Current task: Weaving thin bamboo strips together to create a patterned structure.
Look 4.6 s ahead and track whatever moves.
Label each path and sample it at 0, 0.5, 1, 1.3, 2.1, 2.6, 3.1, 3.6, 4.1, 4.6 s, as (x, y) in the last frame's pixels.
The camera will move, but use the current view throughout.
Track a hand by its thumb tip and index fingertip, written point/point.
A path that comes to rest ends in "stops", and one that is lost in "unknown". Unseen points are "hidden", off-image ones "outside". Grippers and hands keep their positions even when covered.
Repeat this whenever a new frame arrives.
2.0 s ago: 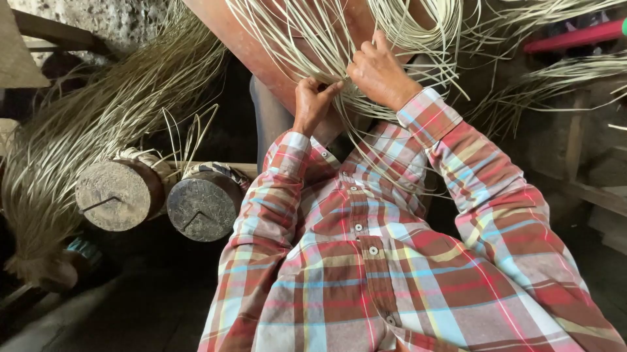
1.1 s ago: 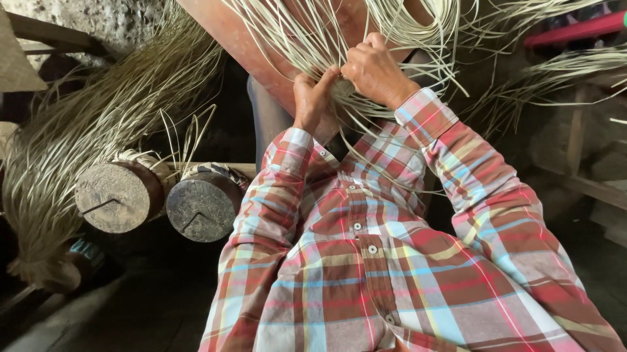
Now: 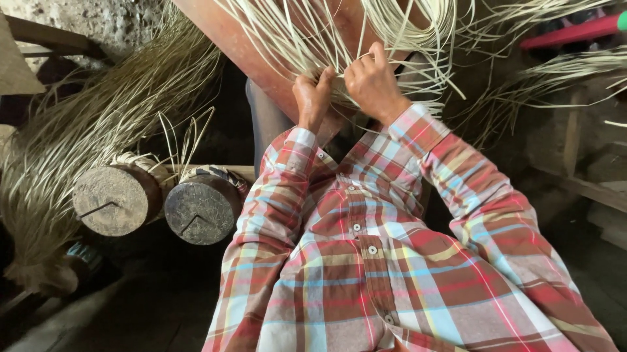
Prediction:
partly woven bunch of thin bamboo strips: (337, 75) (340, 76) (350, 76) stops
left hand: (330, 69)/(326, 85) (331, 68)/(320, 89) (346, 74)/(335, 74) (344, 76)/(333, 70) (348, 79)/(343, 71) stops
right hand: (353, 70)/(356, 78) (349, 88)/(347, 94) (349, 93)/(349, 98) (380, 123)/(373, 108) (350, 74)/(356, 70) (367, 43)/(369, 42) (353, 63)/(356, 66) (350, 71)/(352, 68) (351, 72)/(353, 71) (353, 80)/(360, 77)

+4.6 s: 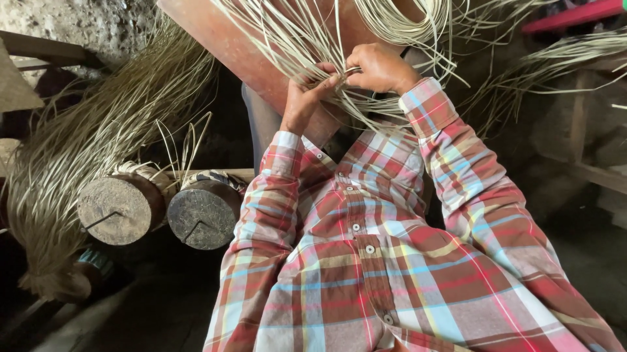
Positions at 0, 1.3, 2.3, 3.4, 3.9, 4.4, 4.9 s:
right hand: (347, 81)/(354, 77) (344, 74)/(346, 73) (349, 71)/(357, 83) (349, 79)/(363, 91) (350, 82)/(359, 91) (352, 84)/(352, 88) (352, 85)/(344, 71)

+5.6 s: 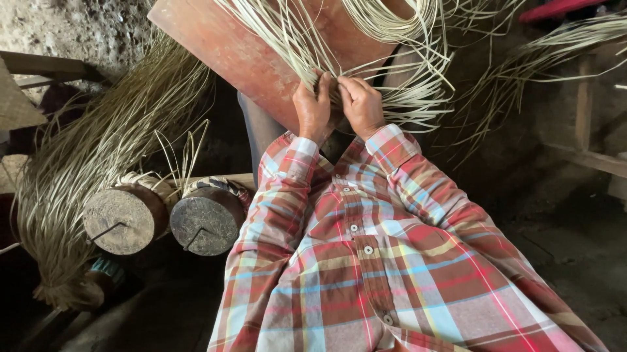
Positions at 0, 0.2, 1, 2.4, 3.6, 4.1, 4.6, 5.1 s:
partly woven bunch of thin bamboo strips: (333, 79) (333, 79) (335, 79) (336, 83) (333, 85) (328, 83) (320, 85) (320, 84)
left hand: (327, 74)/(324, 76) (325, 74)/(324, 75) (335, 78)/(322, 72) (334, 83)/(329, 77) (335, 82)/(330, 75) (333, 83)/(314, 70) (289, 102)/(284, 105) (319, 85)/(309, 92)
right hand: (339, 84)/(336, 79) (339, 86)/(336, 81) (348, 100)/(331, 86) (277, 116)/(275, 116) (371, 101)/(365, 94) (333, 78)/(338, 80) (330, 80)/(334, 80) (328, 79)/(333, 80)

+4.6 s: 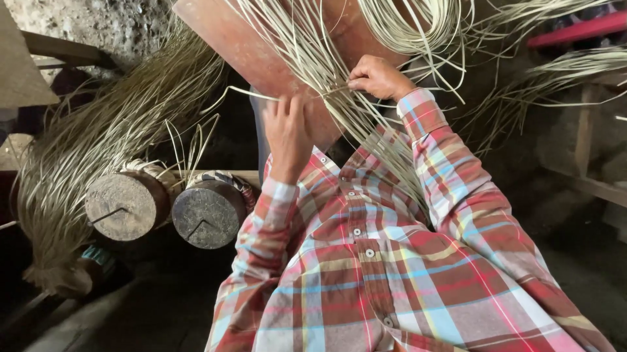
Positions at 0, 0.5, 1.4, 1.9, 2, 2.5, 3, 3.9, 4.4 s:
left hand: (309, 102)/(303, 104) (338, 89)/(327, 94) (337, 93)/(334, 89) (329, 101)/(329, 100) (331, 101)/(330, 98) (332, 98)/(332, 96) (331, 98)/(329, 100) (330, 98)/(330, 101) (319, 102)/(326, 100)
right hand: (347, 85)/(351, 86) (345, 84)/(350, 86) (344, 88)/(347, 84) (345, 87)/(342, 81) (345, 88)/(340, 82) (345, 92)/(333, 76) (343, 92)/(333, 73) stops

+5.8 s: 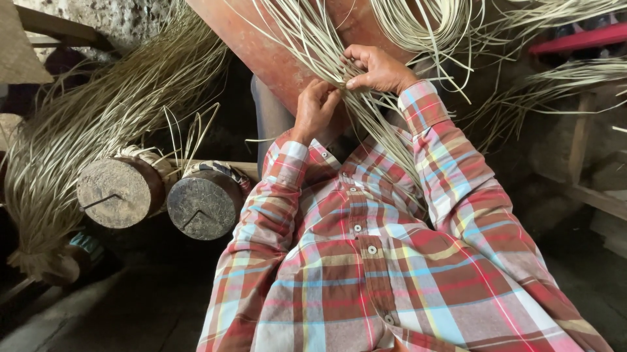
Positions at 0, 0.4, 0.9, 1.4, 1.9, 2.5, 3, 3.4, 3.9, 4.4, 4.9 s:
left hand: (340, 91)/(333, 101) (340, 89)/(344, 89) (337, 90)/(333, 92) (337, 90)/(334, 91) (342, 89)/(342, 95) (336, 95)/(335, 99) (340, 91)/(340, 91) stops
right hand: (347, 86)/(338, 67) (348, 84)/(339, 62) (346, 86)/(338, 64) (346, 86)/(337, 63) (347, 90)/(338, 62) (348, 91)/(337, 69) (348, 72)/(349, 52) (337, 85)/(339, 87) (330, 85)/(330, 77) (331, 86)/(329, 82) (346, 109)/(353, 105)

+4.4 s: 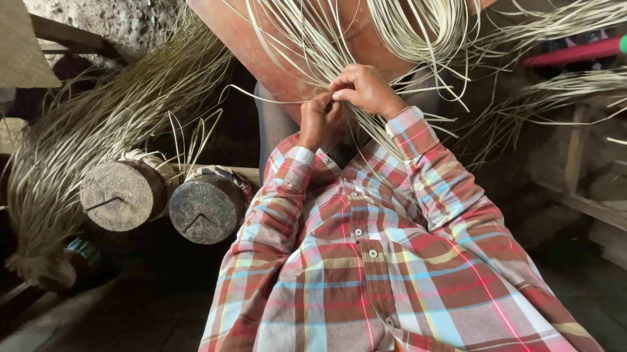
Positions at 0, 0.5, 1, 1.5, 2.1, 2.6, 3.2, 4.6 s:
right hand: (334, 94)/(331, 90) (348, 116)/(354, 113) (350, 106)/(352, 107) (351, 109)/(351, 106) (359, 104)/(353, 104) (349, 105)/(350, 104) (347, 95)/(344, 95) (340, 85)/(342, 81)

